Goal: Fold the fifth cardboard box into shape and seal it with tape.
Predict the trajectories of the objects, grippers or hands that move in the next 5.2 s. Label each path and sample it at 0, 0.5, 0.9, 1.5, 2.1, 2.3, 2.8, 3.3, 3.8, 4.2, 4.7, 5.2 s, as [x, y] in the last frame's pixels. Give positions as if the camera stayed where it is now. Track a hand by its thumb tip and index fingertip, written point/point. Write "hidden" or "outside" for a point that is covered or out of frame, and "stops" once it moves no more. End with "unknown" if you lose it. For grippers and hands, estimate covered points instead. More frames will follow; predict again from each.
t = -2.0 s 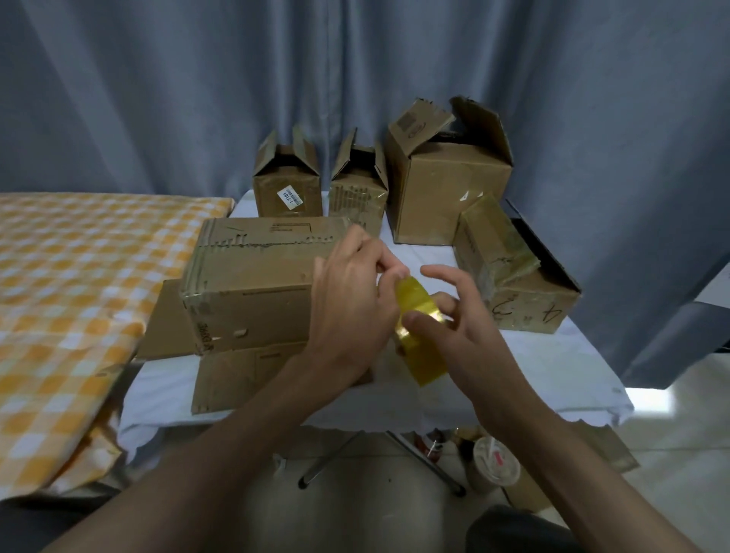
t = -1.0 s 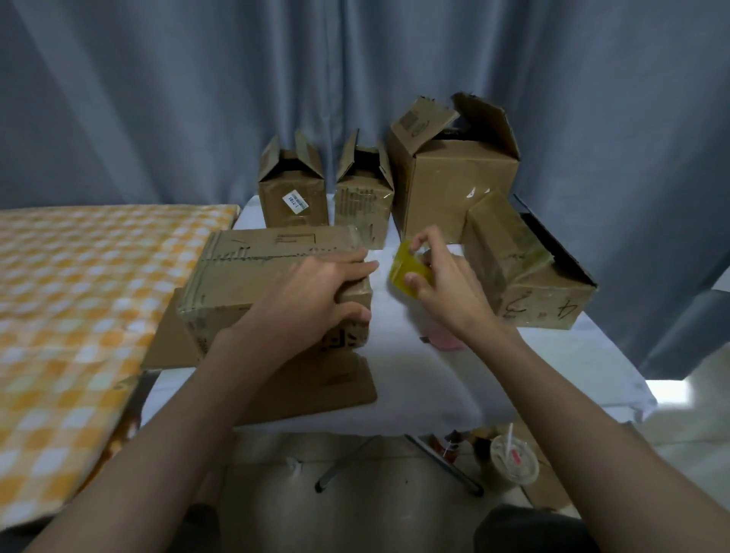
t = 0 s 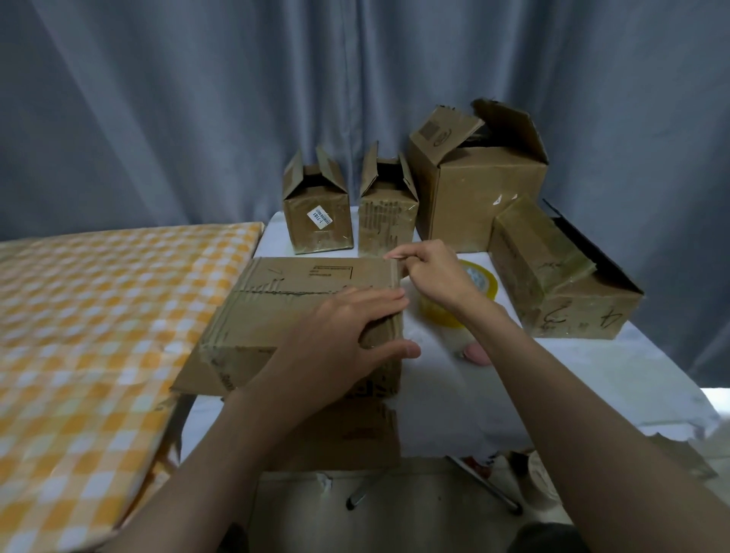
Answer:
brown cardboard box with black logo: [303, 325] [305, 325] [308, 324] [310, 325] [317, 323] [313, 323] [312, 329] [311, 328] [316, 319] [306, 319] [280, 307] [305, 323]
yellow tape roll: [459, 293] [459, 293] [459, 293] [459, 293] [459, 293] [459, 293] [459, 293] [459, 293] [459, 293] [459, 293] [459, 293] [443, 292]
left hand: [425, 347]/[415, 289] [424, 334]/[412, 296] [421, 333]/[410, 300] [416, 348]/[412, 311] [423, 355]/[408, 352] [413, 359]/[420, 341] [410, 364]/[402, 306] [393, 366]/[399, 301] [290, 276]/[275, 267] [233, 261]/[229, 294] [265, 304]/[244, 265] [300, 345]/[283, 301]
right hand: [413, 258]/[384, 260] [416, 234]/[395, 238] [399, 251]/[393, 257] [403, 264]/[387, 259] [399, 268]/[400, 266] [402, 277]/[399, 268] [435, 350]/[402, 329] [393, 316]/[398, 334] [400, 297]/[412, 324] [390, 269]/[398, 270] [348, 283]/[359, 261] [447, 323]/[452, 294]

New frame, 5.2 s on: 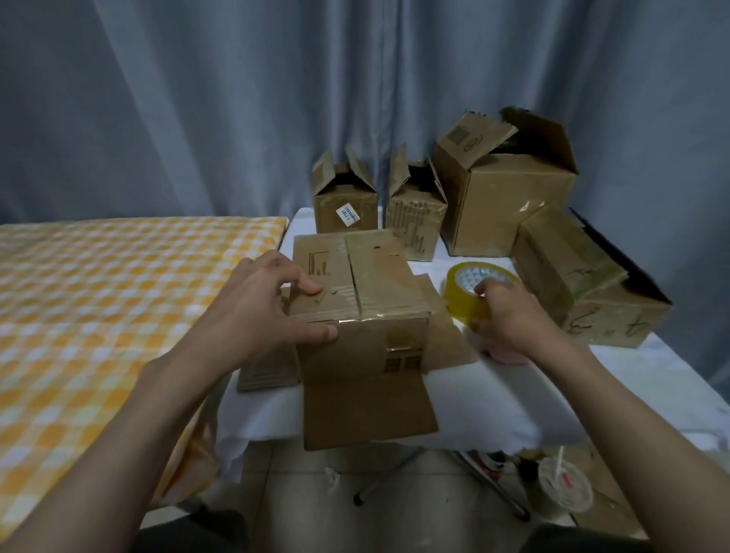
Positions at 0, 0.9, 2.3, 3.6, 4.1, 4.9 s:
brown cardboard box with black logo: [357, 310] [372, 309] [372, 309] [372, 309] [346, 316] [352, 309]
yellow tape roll: [479, 291] [510, 271] [532, 306] [499, 323] [475, 321] [476, 322]
small pink box cutter: [509, 356] [509, 356] [509, 356] [509, 356] [509, 356] [536, 356]
left hand: [343, 334]/[323, 291] [469, 254]/[474, 226] [269, 274]/[260, 286] [352, 264]/[335, 227] [448, 356]/[394, 260] [439, 293]/[396, 279]
right hand: [473, 323]/[478, 296] [514, 312]/[505, 284] [562, 300]/[534, 271] [528, 309]/[488, 277] [494, 303]/[465, 278] [514, 352]/[530, 355]

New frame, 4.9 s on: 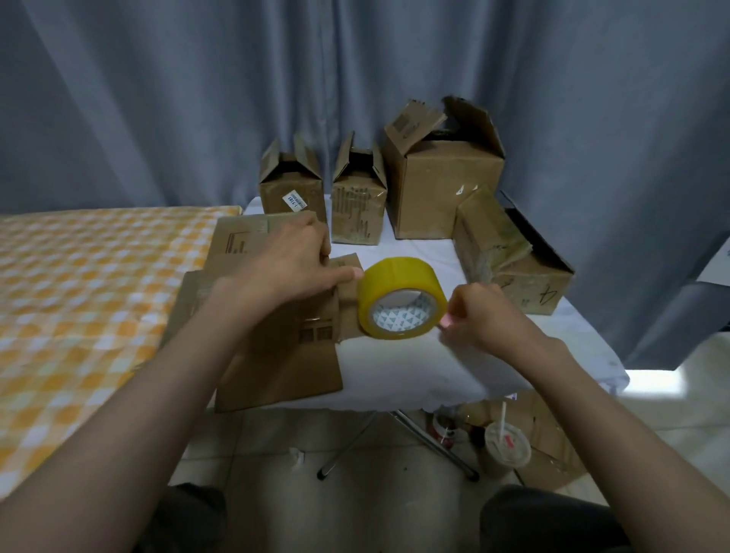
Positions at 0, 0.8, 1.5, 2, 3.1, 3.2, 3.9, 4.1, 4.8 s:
brown cardboard box with black logo: [274, 285] [274, 289] [270, 288] [267, 288] [259, 283] [259, 283] [257, 285] [258, 285] [262, 282]
yellow tape roll: [400, 298] [400, 298] [400, 298] [400, 298] [395, 303] [397, 303] [437, 271] [415, 267] [374, 305]
small pink box cutter: [449, 323] [371, 301] [362, 294] [445, 252] [460, 317] stops
left hand: [365, 269]/[326, 259] [363, 275]/[322, 255] [358, 273]/[322, 248] [364, 274]/[321, 253] [345, 269]/[320, 254] [347, 270]/[320, 253] [343, 275]/[323, 257] [350, 283]/[328, 243] [369, 246]/[369, 243]
right hand: [442, 323]/[455, 324] [365, 296]/[367, 286] [357, 284]/[359, 281] [444, 246]/[459, 245] [349, 275]/[346, 281] [348, 277]/[349, 281] [404, 249]/[398, 257] [392, 225]/[385, 230] [366, 271]/[385, 222]

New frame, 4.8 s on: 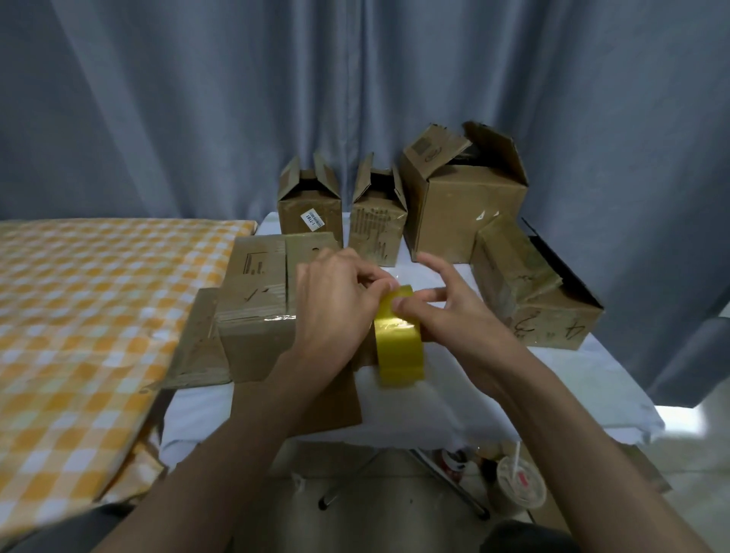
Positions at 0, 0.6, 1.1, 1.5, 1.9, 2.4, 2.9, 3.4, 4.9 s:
yellow tape roll: [399, 336] [431, 315] [421, 322] [421, 296] [415, 313] [432, 308] stops
left hand: [395, 273]/[395, 270] [419, 269]/[420, 270] [395, 270]/[399, 265] [364, 262]/[363, 256] [227, 267]/[236, 272] [212, 313]/[219, 291] [211, 298]/[220, 286] [236, 298]/[215, 299] [282, 315]/[280, 275]
right hand: [391, 300]/[411, 249] [422, 296]/[423, 268] [413, 300]/[414, 285] [424, 306]/[415, 274] [395, 287]/[382, 278] [363, 294]/[353, 289] [372, 307]/[356, 290] [348, 290]/[353, 287] [333, 311]/[338, 294]

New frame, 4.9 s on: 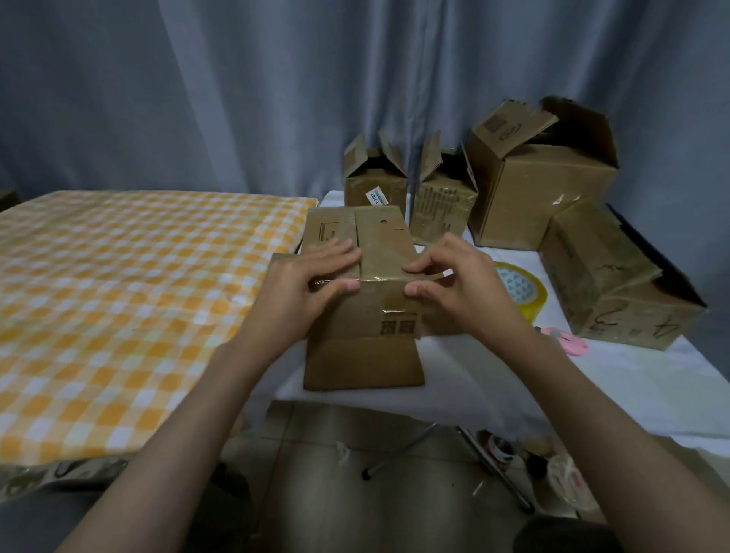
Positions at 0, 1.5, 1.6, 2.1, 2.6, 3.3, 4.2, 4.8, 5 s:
brown cardboard box with black logo: [362, 276] [350, 288] [353, 287] [357, 287] [359, 284] [343, 297] [368, 159] [374, 277] [371, 279]
left hand: [357, 288]/[356, 249] [373, 247]/[359, 223] [365, 241]/[350, 212] [346, 218]/[330, 216] [306, 205]/[312, 214] [308, 232]/[294, 247] [248, 149]/[275, 173] [281, 261]/[256, 257] [303, 259]/[268, 239]
right hand: [405, 288]/[410, 271] [391, 298]/[365, 273] [389, 294]/[365, 272] [422, 264]/[415, 254] [421, 262]/[437, 284] [390, 257]/[410, 257] [418, 229]/[441, 224] [460, 264]/[475, 247] [489, 228]/[480, 229]

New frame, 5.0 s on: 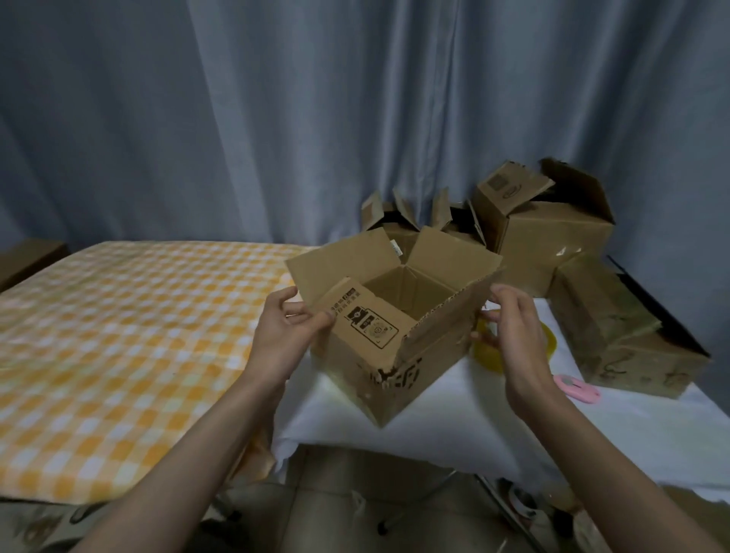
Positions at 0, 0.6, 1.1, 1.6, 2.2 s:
brown cardboard box with black logo: [391, 328] [403, 346] [405, 357] [391, 354] [387, 311]
left hand: [331, 310]/[299, 291] [372, 304]/[361, 275] [371, 291]/[400, 311] [389, 401]/[381, 310] [402, 329]/[365, 276]
right hand: [497, 283]/[489, 284] [489, 237]/[456, 275] [453, 262]/[444, 271] [430, 306]/[452, 290] [408, 306]/[414, 283]

